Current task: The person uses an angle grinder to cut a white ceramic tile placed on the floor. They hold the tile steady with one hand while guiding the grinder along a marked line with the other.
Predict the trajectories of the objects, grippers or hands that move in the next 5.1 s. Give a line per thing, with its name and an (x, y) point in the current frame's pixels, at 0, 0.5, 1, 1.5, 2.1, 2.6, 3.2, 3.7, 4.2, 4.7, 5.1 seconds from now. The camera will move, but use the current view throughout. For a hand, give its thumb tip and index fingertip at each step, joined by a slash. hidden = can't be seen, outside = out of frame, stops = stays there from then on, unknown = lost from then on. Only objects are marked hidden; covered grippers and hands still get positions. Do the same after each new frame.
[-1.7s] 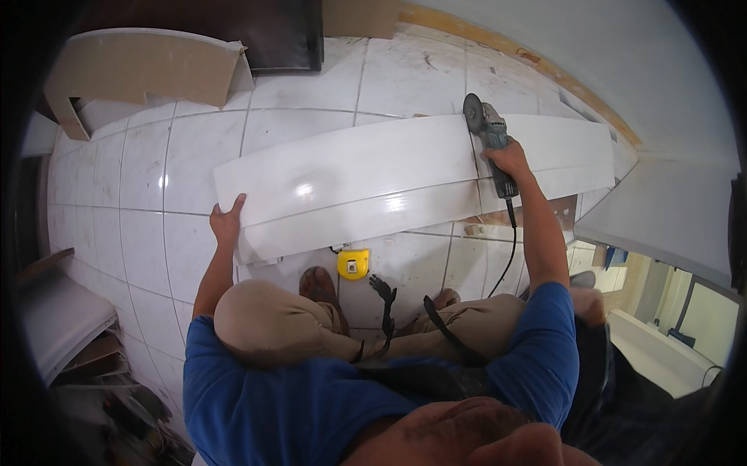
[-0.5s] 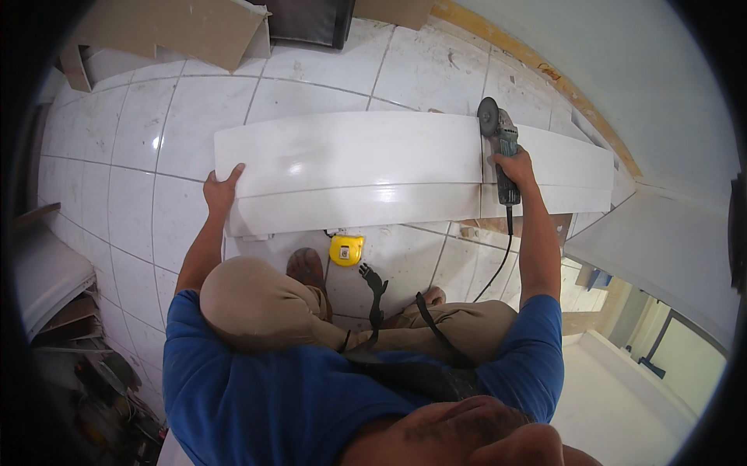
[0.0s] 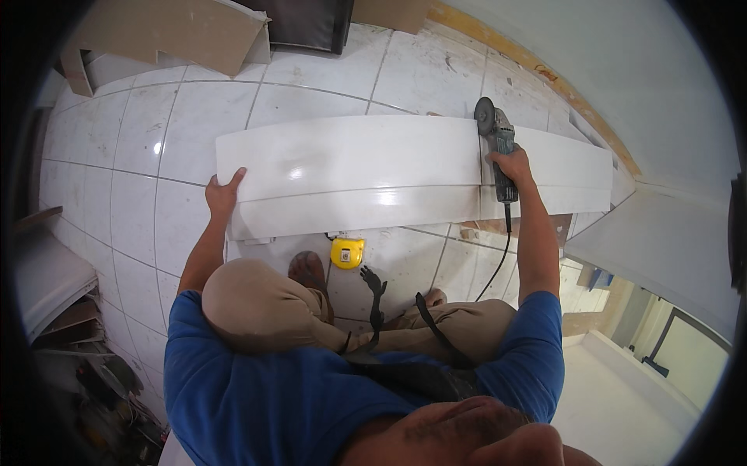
gray corded angle grinder: (502, 143) (502, 145) (503, 148) (504, 151) (502, 148) (503, 153) (503, 162) (503, 171) (504, 168) (504, 166) (505, 175)
right hand: (490, 156)/(501, 152) (491, 158)/(502, 153) (492, 161)/(502, 157) (493, 164)/(503, 158) (492, 161)/(502, 156) (492, 166)/(504, 160) (493, 175)/(506, 168) (493, 184)/(507, 177) (492, 180)/(505, 173) (492, 179)/(506, 171) (493, 188)/(506, 181)

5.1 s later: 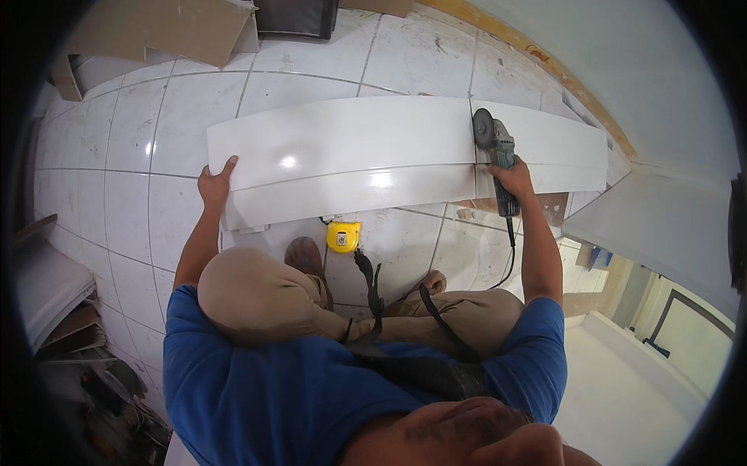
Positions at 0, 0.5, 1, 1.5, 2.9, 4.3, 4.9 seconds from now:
gray corded angle grinder: (502, 156) (502, 162) (500, 159) (501, 166) (500, 171) (498, 168) (499, 177)
right hand: (491, 169)/(504, 162) (491, 176)/(503, 167) (489, 173)/(502, 166) (491, 179)/(503, 170) (489, 184)/(502, 176) (487, 181)/(500, 172) (489, 190)/(503, 181)

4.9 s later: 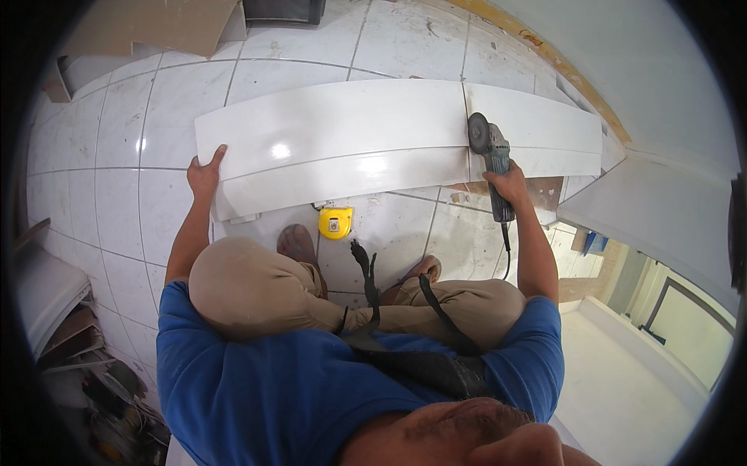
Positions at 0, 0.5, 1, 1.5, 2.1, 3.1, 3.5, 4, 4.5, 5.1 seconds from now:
gray corded angle grinder: (496, 161) (495, 153) (496, 159) (498, 168) (493, 160) (494, 168) (492, 173) stops
right hand: (486, 174)/(500, 165) (485, 166)/(497, 158) (485, 172)/(497, 163) (487, 183)/(499, 173) (483, 174)/(496, 163) (483, 182)/(497, 171) (483, 188)/(497, 176) stops

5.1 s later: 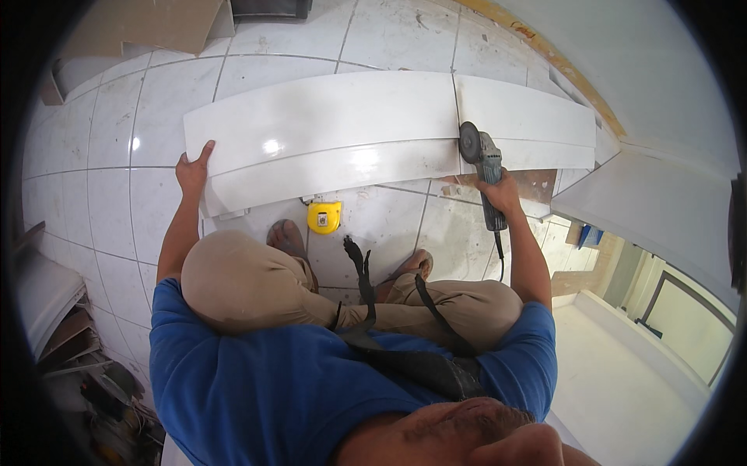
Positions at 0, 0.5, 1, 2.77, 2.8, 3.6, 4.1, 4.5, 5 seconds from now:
gray corded angle grinder: (489, 169) (489, 167) (488, 169) (488, 183) (488, 184) (489, 189) (488, 194) (488, 199) (487, 201)
right hand: (478, 183)/(492, 173) (478, 182)/(491, 171) (477, 182)/(491, 173) (477, 198)/(490, 185) (477, 199)/(490, 186) (478, 204)/(493, 190) (478, 210)/(495, 195) (478, 214)/(493, 200) (478, 215)/(492, 203)

